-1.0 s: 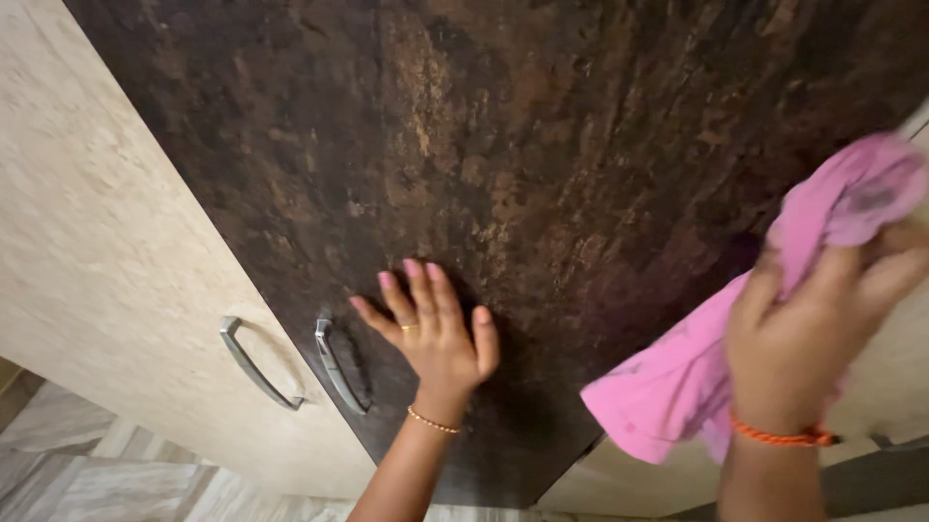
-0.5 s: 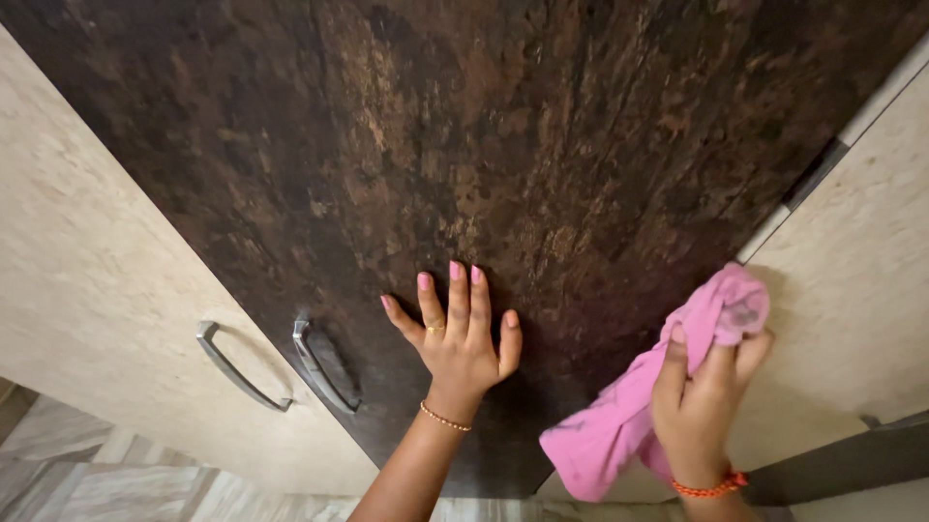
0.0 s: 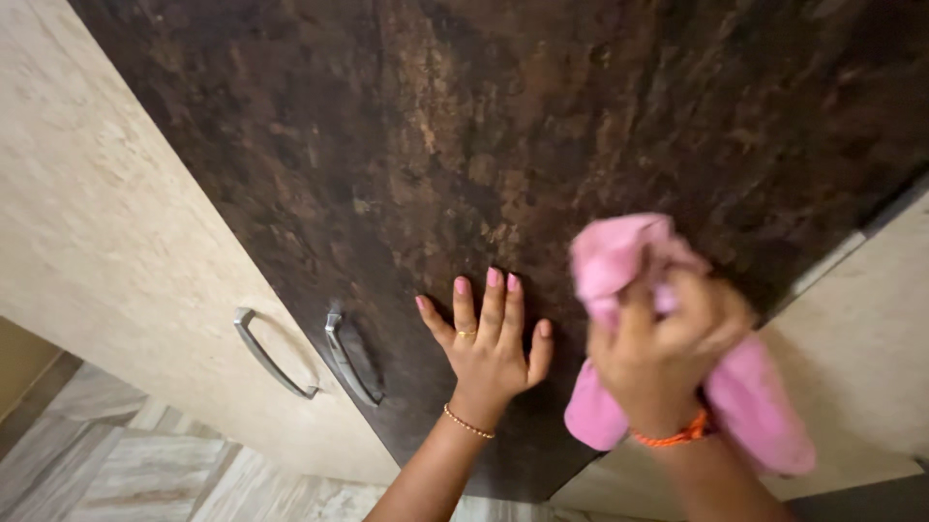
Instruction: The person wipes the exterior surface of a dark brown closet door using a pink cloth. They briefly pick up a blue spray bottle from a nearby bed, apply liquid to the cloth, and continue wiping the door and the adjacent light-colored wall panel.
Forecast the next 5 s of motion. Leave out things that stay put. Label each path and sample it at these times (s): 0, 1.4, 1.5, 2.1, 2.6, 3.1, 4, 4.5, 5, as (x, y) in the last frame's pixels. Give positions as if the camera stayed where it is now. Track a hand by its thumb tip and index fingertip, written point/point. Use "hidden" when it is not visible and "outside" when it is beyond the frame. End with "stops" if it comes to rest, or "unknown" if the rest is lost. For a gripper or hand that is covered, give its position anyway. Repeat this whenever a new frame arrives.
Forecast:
pink cloth: (660, 312) (555, 354) (566, 356) (457, 312) (518, 338) (455, 339) (414, 283) (363, 296) (372, 299)
left hand: (541, 318)/(512, 272) (412, 273)/(357, 217) (409, 277)/(353, 219) (366, 272)/(329, 213) (365, 276)/(327, 217) (365, 276)/(325, 216) (366, 281)/(324, 222) stops
right hand: (610, 293)/(644, 251) (549, 332)/(553, 315) (586, 323)/(591, 300) (442, 286)/(453, 279) (564, 283)/(573, 278) (467, 305)/(472, 293) (427, 263)/(428, 234) (373, 267)/(364, 228) (384, 276)/(383, 241)

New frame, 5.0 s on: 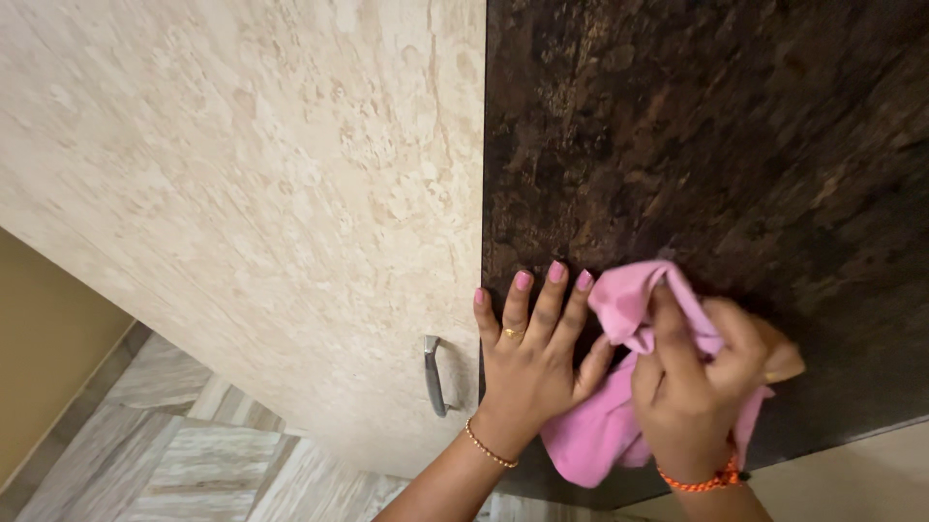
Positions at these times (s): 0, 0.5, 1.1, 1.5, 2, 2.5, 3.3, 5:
pink cloth: (642, 355) (637, 357) (685, 331) (677, 348) (652, 336) (809, 336) (807, 369) outside
left hand: (611, 333)/(585, 270) (611, 338)/(580, 278) (617, 335)/(584, 274) (612, 337)/(580, 278) (613, 339)/(582, 277) (617, 338)/(585, 277) (619, 339)/(586, 278) (836, 354)/(850, 290)
right hand: (651, 329)/(657, 294) (647, 327)/(649, 291) (699, 307)/(715, 260) (714, 316)/(720, 284) (653, 297)/(653, 264) (805, 233)/(853, 190) outside outside

